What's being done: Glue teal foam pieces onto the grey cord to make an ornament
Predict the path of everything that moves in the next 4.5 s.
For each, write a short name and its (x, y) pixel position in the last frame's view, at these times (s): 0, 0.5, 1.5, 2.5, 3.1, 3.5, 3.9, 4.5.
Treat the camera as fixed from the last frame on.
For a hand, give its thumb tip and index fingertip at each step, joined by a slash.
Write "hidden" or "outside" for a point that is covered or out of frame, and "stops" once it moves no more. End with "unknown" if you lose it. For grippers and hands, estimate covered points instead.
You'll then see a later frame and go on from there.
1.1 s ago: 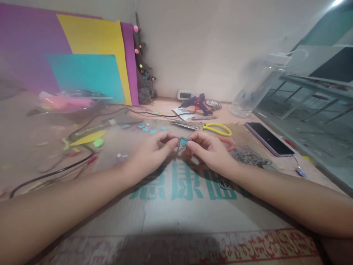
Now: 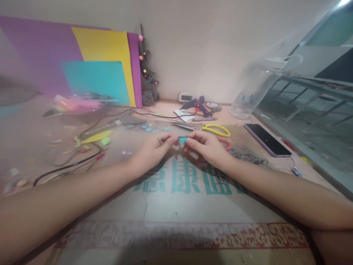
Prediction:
teal foam piece on grey cord: (183, 140) (184, 142) (181, 140) (180, 138) (177, 135) (175, 134) stops
blue hot glue gun: (197, 105) (197, 105) (197, 105) (198, 100) (212, 122) (207, 140) (205, 142) (205, 143)
left hand: (177, 137)/(179, 146) (180, 139)/(177, 147) (180, 141)/(178, 145) (178, 138)/(177, 144) (177, 136)/(175, 140) (175, 134)/(172, 138) stops
right hand: (184, 141)/(187, 145) (186, 140)/(188, 145) (204, 124)/(202, 125) (198, 107)/(199, 105) (205, 129)/(204, 132) (199, 147)/(207, 150) (197, 147)/(205, 147) (196, 148)/(203, 147)

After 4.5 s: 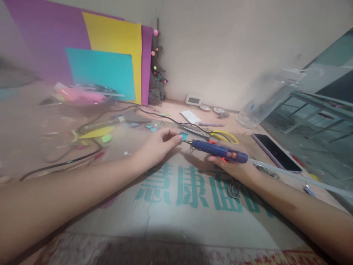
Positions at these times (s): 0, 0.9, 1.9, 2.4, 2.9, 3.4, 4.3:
blue hot glue gun: (220, 152) (219, 152) (221, 151) (221, 149) (222, 147) (259, 120) (206, 108)
right hand: (205, 156)/(212, 155) (206, 155)/(214, 157) (207, 153)/(217, 156) (209, 152)/(218, 157) (209, 149)/(216, 152) (244, 120)/(230, 132) (209, 113)/(214, 113)

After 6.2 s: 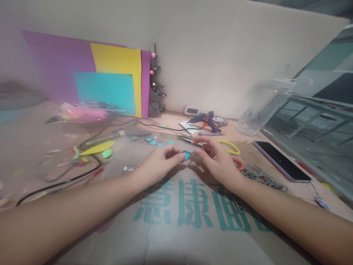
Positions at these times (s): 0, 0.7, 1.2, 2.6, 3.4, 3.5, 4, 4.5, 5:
right hand: (196, 150)/(194, 143) (189, 156)/(184, 142) (190, 153)/(191, 151) (188, 159)/(190, 161) (188, 156)/(192, 162) (189, 154)/(192, 163) (191, 154)/(187, 158) (187, 159)/(186, 159) (187, 158)/(188, 160)

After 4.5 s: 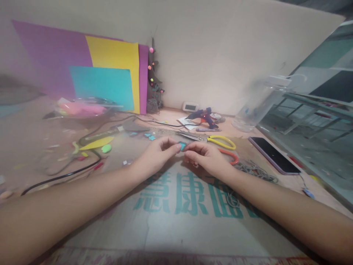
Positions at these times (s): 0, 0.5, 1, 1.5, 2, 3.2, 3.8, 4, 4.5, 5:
left hand: (183, 145)/(179, 150) (184, 147)/(179, 152) (184, 145)/(183, 150) (182, 146)/(177, 146) (177, 147)/(175, 143) (174, 144)/(176, 141) (184, 151)/(180, 155) (182, 151)/(179, 157) (176, 139)/(179, 146) (184, 146)/(178, 154)

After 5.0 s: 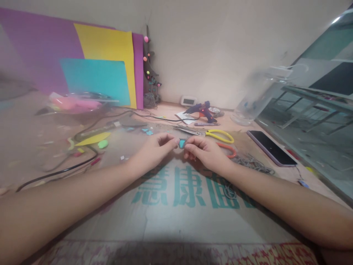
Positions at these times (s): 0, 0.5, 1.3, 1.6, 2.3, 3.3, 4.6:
left hand: (182, 140)/(176, 148) (179, 140)/(175, 147) (180, 138)/(173, 147) (180, 139)/(177, 146) (182, 145)/(179, 150) (181, 139)/(175, 147) (180, 152)/(177, 155)

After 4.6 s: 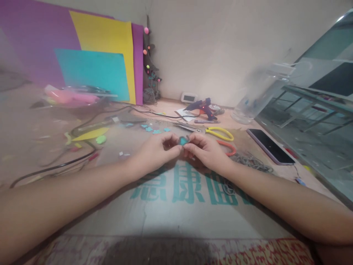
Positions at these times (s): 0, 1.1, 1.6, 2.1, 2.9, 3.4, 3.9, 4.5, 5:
teal foam piece on grey cord: (183, 141) (183, 141) (187, 137) (185, 139) (182, 140) (181, 138) (181, 138) (186, 126) (177, 98)
scissors with yellow and orange handles: (209, 133) (209, 133) (209, 133) (209, 133) (209, 133) (209, 133) (217, 123) (229, 108) (236, 111)
left hand: (179, 149)/(177, 151) (184, 147)/(178, 152) (181, 140)/(184, 138) (177, 135)/(180, 136) (181, 137)/(175, 148) (181, 138)/(177, 142) (182, 137)/(175, 142) (185, 122)/(179, 131) (172, 92)/(172, 106)
right hand: (183, 145)/(187, 148) (187, 140)/(188, 144) (192, 134)/(192, 143) (191, 135)/(190, 145) (196, 132)/(193, 134) (213, 135)/(206, 124) unknown

